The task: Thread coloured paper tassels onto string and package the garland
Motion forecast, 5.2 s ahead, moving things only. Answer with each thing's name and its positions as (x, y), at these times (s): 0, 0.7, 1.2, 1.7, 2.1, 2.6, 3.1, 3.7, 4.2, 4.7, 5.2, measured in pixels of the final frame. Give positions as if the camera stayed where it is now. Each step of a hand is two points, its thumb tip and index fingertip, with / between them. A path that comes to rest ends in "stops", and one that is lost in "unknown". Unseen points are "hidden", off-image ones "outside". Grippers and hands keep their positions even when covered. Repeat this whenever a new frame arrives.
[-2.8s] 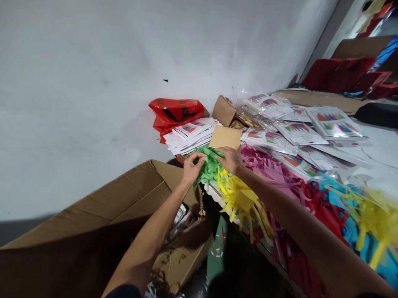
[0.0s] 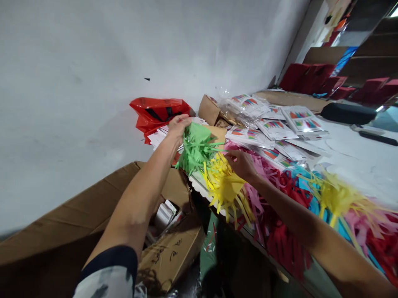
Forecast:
green fringed tissue tassel: (197, 144) (209, 130) (218, 119) (227, 112) (226, 116) (220, 108) (200, 93) (264, 168) (377, 280) outside outside
right hand: (227, 157)/(224, 159) (243, 179)/(238, 179) (284, 244)/(275, 241) (273, 246)/(264, 244) (198, 170)/(197, 159) (201, 161)/(203, 153) (210, 158)/(210, 152) (367, 282)/(344, 264) outside outside outside

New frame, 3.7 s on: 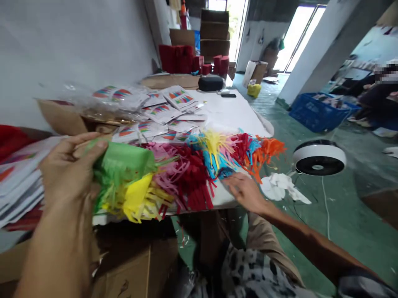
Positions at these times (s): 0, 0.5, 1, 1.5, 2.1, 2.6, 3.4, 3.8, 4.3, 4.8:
green fringed tissue tassel: (123, 164) (217, 184) (233, 198) (237, 198) (234, 199) (227, 190) (253, 190) (259, 192) (261, 190) (242, 187)
green fringed tissue sheet: hidden hidden hidden hidden hidden (161, 185) (123, 178) stops
left hand: (109, 145)/(96, 135) (221, 181)/(204, 175) (230, 197)/(218, 195) (232, 203)/(226, 211) (231, 205)/(226, 206) (142, 171)/(145, 185) (218, 165)/(212, 171) (254, 174)/(245, 169) (252, 187)/(246, 182) (217, 190)/(222, 191)
right hand: (228, 183)/(222, 183) (276, 179)/(277, 180) (246, 189)/(242, 191) (247, 194)/(250, 198) (245, 204)/(256, 207) (248, 181)/(247, 190) (268, 172)/(264, 180) (276, 182)/(280, 194) (269, 183)/(273, 186) (261, 194)/(253, 192)

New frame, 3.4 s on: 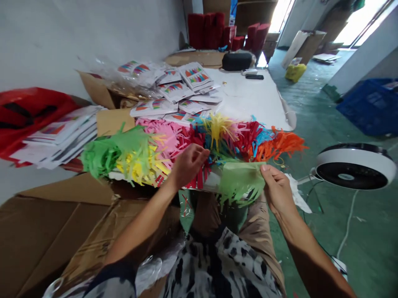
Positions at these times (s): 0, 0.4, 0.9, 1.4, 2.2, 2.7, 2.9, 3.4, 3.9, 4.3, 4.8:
green fringed tissue tassel: (241, 181) (245, 184) (248, 183) (232, 176) (232, 178) (229, 174) (230, 174) (233, 174) (222, 174) (235, 177) (230, 178)
left hand: (206, 149)/(204, 154) (240, 165)/(235, 158) (239, 178)/(234, 171) (206, 173)/(211, 176) (222, 175)/(220, 176) (215, 169)/(213, 165) (221, 174)/(225, 166) (233, 190)/(237, 182) (205, 173)/(208, 172) (230, 183)/(234, 180) (219, 174)/(216, 176)
right hand: (261, 167)/(257, 174) (265, 178)/(269, 193) (259, 178)/(264, 182) (251, 188)/(243, 184) (242, 175)/(245, 180) (241, 173)/(245, 175) (242, 173)/(244, 174) (246, 177)/(241, 169) (246, 183)/(240, 183) (241, 184)/(237, 180) (242, 175)/(244, 178)

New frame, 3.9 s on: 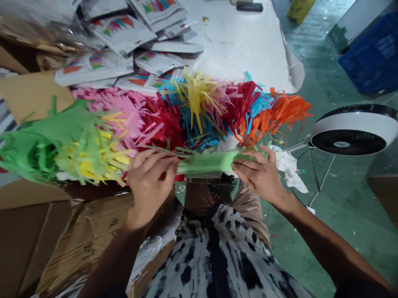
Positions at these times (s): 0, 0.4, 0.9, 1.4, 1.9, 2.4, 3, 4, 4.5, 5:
green fringed tissue tassel: (206, 163) (223, 163) (217, 164) (217, 163) (210, 164) (222, 162) (217, 161) (221, 161) (218, 160) (221, 161)
left hand: (183, 166)/(186, 164) (217, 171)/(222, 167) (203, 161)/(199, 164) (203, 161)/(200, 161) (183, 168)/(191, 169) (215, 168)/(218, 166) (205, 159)/(200, 160) (214, 162)/(214, 163) (210, 159)/(205, 160) (213, 166)/(218, 163)
right hand: (236, 170)/(229, 169) (230, 172)/(226, 167) (231, 160)/(234, 162) (232, 161)/(234, 161) (240, 169)/(229, 165) (231, 168)/(227, 166) (230, 158)/(231, 157) (230, 166)/(226, 165) (228, 158)/(231, 161) (232, 162)/(227, 163)

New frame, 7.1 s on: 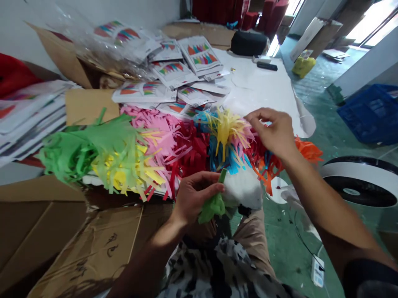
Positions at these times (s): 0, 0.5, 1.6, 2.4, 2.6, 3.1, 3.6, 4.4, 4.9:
green fringed tissue tassel: (213, 203) (208, 193) (223, 200) (217, 208) (216, 209) (214, 211) (204, 209) (207, 195) (207, 188)
left hand: (226, 185)/(220, 179) (214, 166)/(211, 171) (232, 192)/(230, 194) (231, 202)/(229, 204) (228, 202)/(227, 204) (227, 205)/(227, 207) (215, 201)/(215, 202) (219, 189)/(219, 193) (222, 183)/(221, 189)
right hand: (249, 120)/(244, 122) (242, 117)/(241, 116) (235, 186)/(235, 188) (232, 200)/(235, 202) (231, 203)/(232, 201) (232, 204)/(232, 202) (233, 200)/(232, 198) (233, 102)/(230, 104) (246, 113)/(244, 113)

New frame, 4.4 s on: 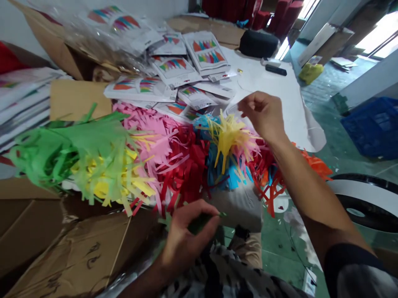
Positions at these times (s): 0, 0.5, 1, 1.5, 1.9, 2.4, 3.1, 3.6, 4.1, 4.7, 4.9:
green fringed tissue tassel: (201, 222) (202, 212) (199, 236) (203, 206) (195, 218) (198, 214) (206, 225) (209, 227) (212, 224) (215, 224) (215, 227)
small gold twist tie: hidden hidden hidden hidden hidden (216, 194) (224, 210) (228, 211) (231, 212) (238, 212) hidden
left hand: (216, 214)/(216, 220) (221, 208)/(219, 214) (218, 195)/(215, 199) (219, 198)/(217, 203) (213, 196)/(212, 201) (211, 206)/(210, 209) (224, 216)/(223, 217) (227, 221)/(228, 219) (230, 218)/(229, 217) (232, 220)/(230, 221) (234, 225)/(235, 216)
right hand: (240, 110)/(237, 111) (252, 121)/(250, 120) (255, 134)/(249, 134) (247, 122)/(246, 119) (252, 118)/(251, 117) (217, 198)/(216, 195) (228, 211)/(226, 212) (232, 216)/(230, 217) (234, 217)/(233, 217) (239, 216)/(236, 210) (236, 217)/(237, 221)

